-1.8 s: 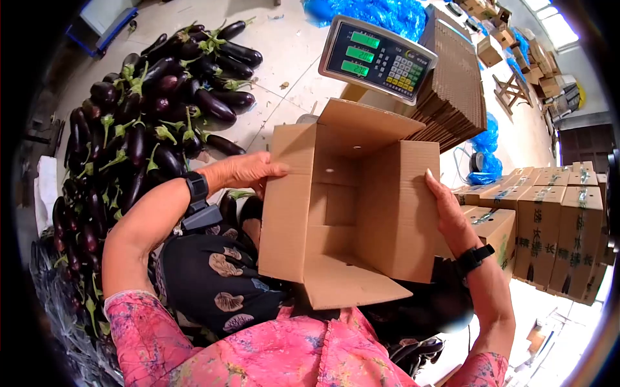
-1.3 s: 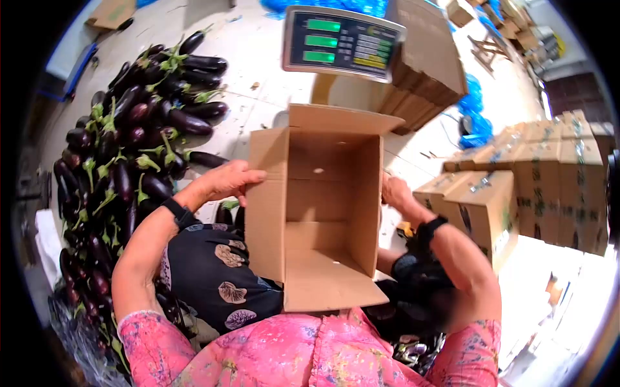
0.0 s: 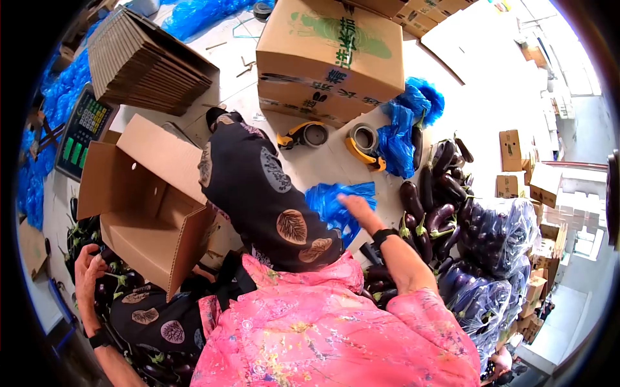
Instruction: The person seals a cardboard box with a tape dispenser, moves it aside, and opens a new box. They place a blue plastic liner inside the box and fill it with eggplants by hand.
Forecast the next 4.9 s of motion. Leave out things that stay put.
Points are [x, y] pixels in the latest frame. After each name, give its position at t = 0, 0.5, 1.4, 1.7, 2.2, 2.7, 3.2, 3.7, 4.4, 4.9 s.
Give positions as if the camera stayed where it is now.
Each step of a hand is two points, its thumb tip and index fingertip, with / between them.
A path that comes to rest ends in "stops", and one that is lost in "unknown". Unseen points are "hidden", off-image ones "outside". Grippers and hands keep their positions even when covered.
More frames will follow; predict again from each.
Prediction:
blue plastic liner bag: [337, 205] [346, 202] [256, 195] [215, 223] [134, 235] [136, 268] [149, 257] [135, 250] [100, 249] [84, 276]
bundle of blue plastic bags: [339, 213] [344, 206] [358, 226] [328, 289] [358, 210] [288, 301] stops
left hand: [97, 255]/[96, 247] [167, 295]/[170, 268] [173, 208]/[192, 190] [156, 220]/[182, 203] [80, 231]/[82, 214] [104, 258]/[103, 246] [115, 279]/[97, 249] [163, 267]/[130, 245] [93, 271]/[91, 261] [70, 316]/[69, 311]
right hand: [338, 201]/[340, 204] [360, 187]/[355, 178] [365, 213]/[362, 200] [255, 249]/[249, 207] [372, 187]/[371, 175] [219, 269]/[215, 255] [156, 246]/[163, 253] [117, 218]/[124, 231] [124, 198]/[121, 194] [213, 107]/[213, 107]

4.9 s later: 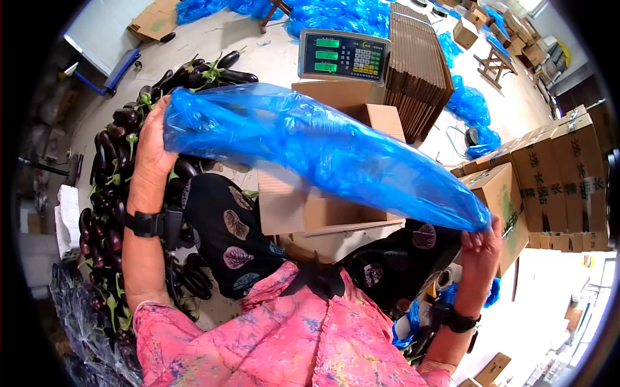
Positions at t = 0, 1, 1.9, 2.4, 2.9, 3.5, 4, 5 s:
blue plastic liner bag: [325, 150] [283, 149] [307, 111] [327, 129] [320, 102] [352, 111] [352, 103] [337, 151]
left hand: [168, 100]/[175, 98] [204, 124]/[207, 126] [239, 84]/[241, 89] [263, 126]/[265, 127] [245, 103]/[244, 93] [339, 152]/[357, 90] [351, 135]/[349, 129] [282, 263]/[274, 259]
right hand: [488, 221]/[488, 221] [326, 124]/[319, 115] [388, 77]/[378, 81] [386, 104]/[386, 103] [372, 124]/[377, 117] [408, 108]/[397, 111] [407, 113]/[398, 116] [407, 213]/[401, 205]

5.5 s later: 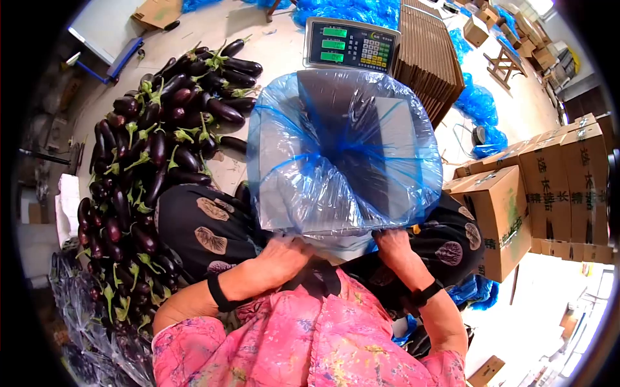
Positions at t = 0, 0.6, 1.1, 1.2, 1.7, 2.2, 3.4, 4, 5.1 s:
open cardboard box: [339, 160] [337, 158] [320, 163] [318, 163] [314, 141] stops
blue plastic liner bag: [341, 157] [339, 155] [325, 165] [325, 164] [348, 139] [353, 136] [322, 147] stops
dark purple eggplant: hidden hidden hidden hidden [226, 194] [236, 187] [245, 111] [297, 133] hidden
left hand: [296, 263]/[307, 252] [234, 154]/[244, 118] [261, 167]/[274, 131] [260, 167]/[273, 131] [228, 198]/[225, 186] [241, 193]/[231, 187] [252, 131]/[240, 88] [228, 139]/[221, 120] [140, 213]/[128, 206]
right hand: [377, 240]/[377, 238] [389, 162]/[410, 139] [374, 187]/[390, 175] [375, 187]/[391, 174] [332, 183]/[325, 171] [333, 185]/[324, 182] [279, 124]/[285, 112] [301, 114]/[293, 123] [334, 168]/[332, 163]

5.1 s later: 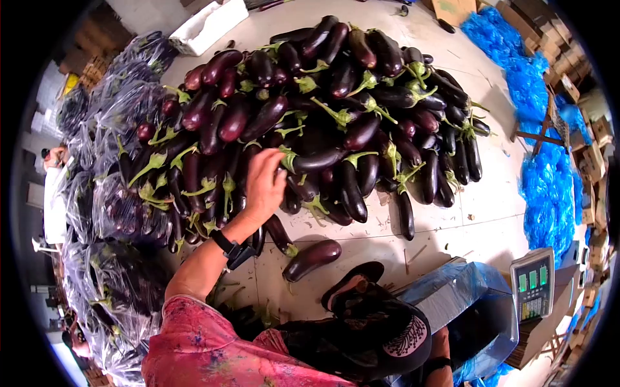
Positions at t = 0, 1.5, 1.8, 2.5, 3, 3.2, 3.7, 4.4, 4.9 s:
dark purple eggplant: hidden [516, 319] [454, 328] [453, 312] [434, 305] hidden hidden hidden hidden
long-stemmed purple eggplant: [361, 131] [361, 131] [361, 131] [371, 140] [450, 266] [473, 298] [469, 347] hidden hidden
left hand: [286, 174]/[284, 153] [399, 258]/[415, 254] [356, 231]/[362, 225] [368, 153]/[359, 137] [436, 286]/[455, 247] [459, 309]/[477, 279] [442, 333]/[468, 313] [372, 221]/[375, 215] [316, 188]/[322, 167]
right hand: [427, 320]/[430, 312] [504, 329]/[493, 317] [455, 322]/[453, 316] [441, 312]/[454, 311] [448, 303]/[453, 304] [462, 323]/[466, 309] [494, 346]/[489, 332] [403, 320]/[409, 313] [419, 320]/[414, 313]

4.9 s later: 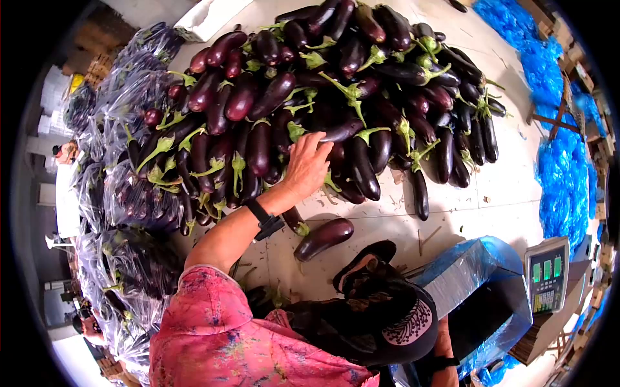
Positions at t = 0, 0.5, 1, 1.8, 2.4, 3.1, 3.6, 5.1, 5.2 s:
dark purple eggplant: [283, 131] [262, 144] [458, 315] [429, 326] [432, 332] [436, 333] hidden hidden hidden
plump purple eggplant: [274, 95] [274, 95] [274, 95] [283, 93] [304, 130] [516, 265] [499, 340] hidden hidden
left hand: [326, 164]/[331, 143] [274, 163]/[255, 144] [428, 351]/[467, 269] [278, 106]/[273, 83] [287, 144]/[302, 115] [538, 255]/[530, 238] [512, 347]/[508, 325] [290, 219]/[292, 211] [278, 208]/[280, 199]
right hand: [431, 305]/[426, 297] [433, 309]/[433, 302] [499, 344]/[507, 289] [432, 312]/[441, 314] [427, 318]/[447, 315] [441, 324]/[451, 322] [482, 342]/[486, 334] [449, 310]/[452, 303] [449, 311]/[450, 305]

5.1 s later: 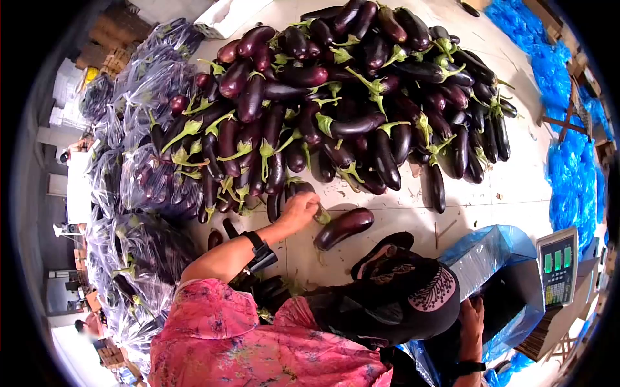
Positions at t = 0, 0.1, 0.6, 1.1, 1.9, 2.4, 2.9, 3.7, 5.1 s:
plump purple eggplant: hidden hidden hidden hidden hidden hidden [482, 315] [489, 290] [474, 279]
slender purple eggplant: [274, 126] [274, 126] [274, 126] [274, 126] [348, 163] [514, 347] [502, 350] [503, 365] [470, 331]
left hand: [315, 205]/[317, 197] [304, 193]/[306, 185] [363, 185]/[369, 169] [298, 149]/[301, 125] [298, 170]/[324, 147] [536, 322]/[523, 323] [504, 331]/[495, 331] [463, 303]/[468, 306] [450, 312]/[452, 316]
right hand: [466, 297]/[468, 293] [466, 298]/[466, 295] [462, 301]/[468, 292] [461, 300]/[464, 289] [464, 304]/[476, 302] [507, 354]/[533, 332] [513, 351]/[515, 344] [525, 356]/[520, 349] [485, 310]/[497, 306]

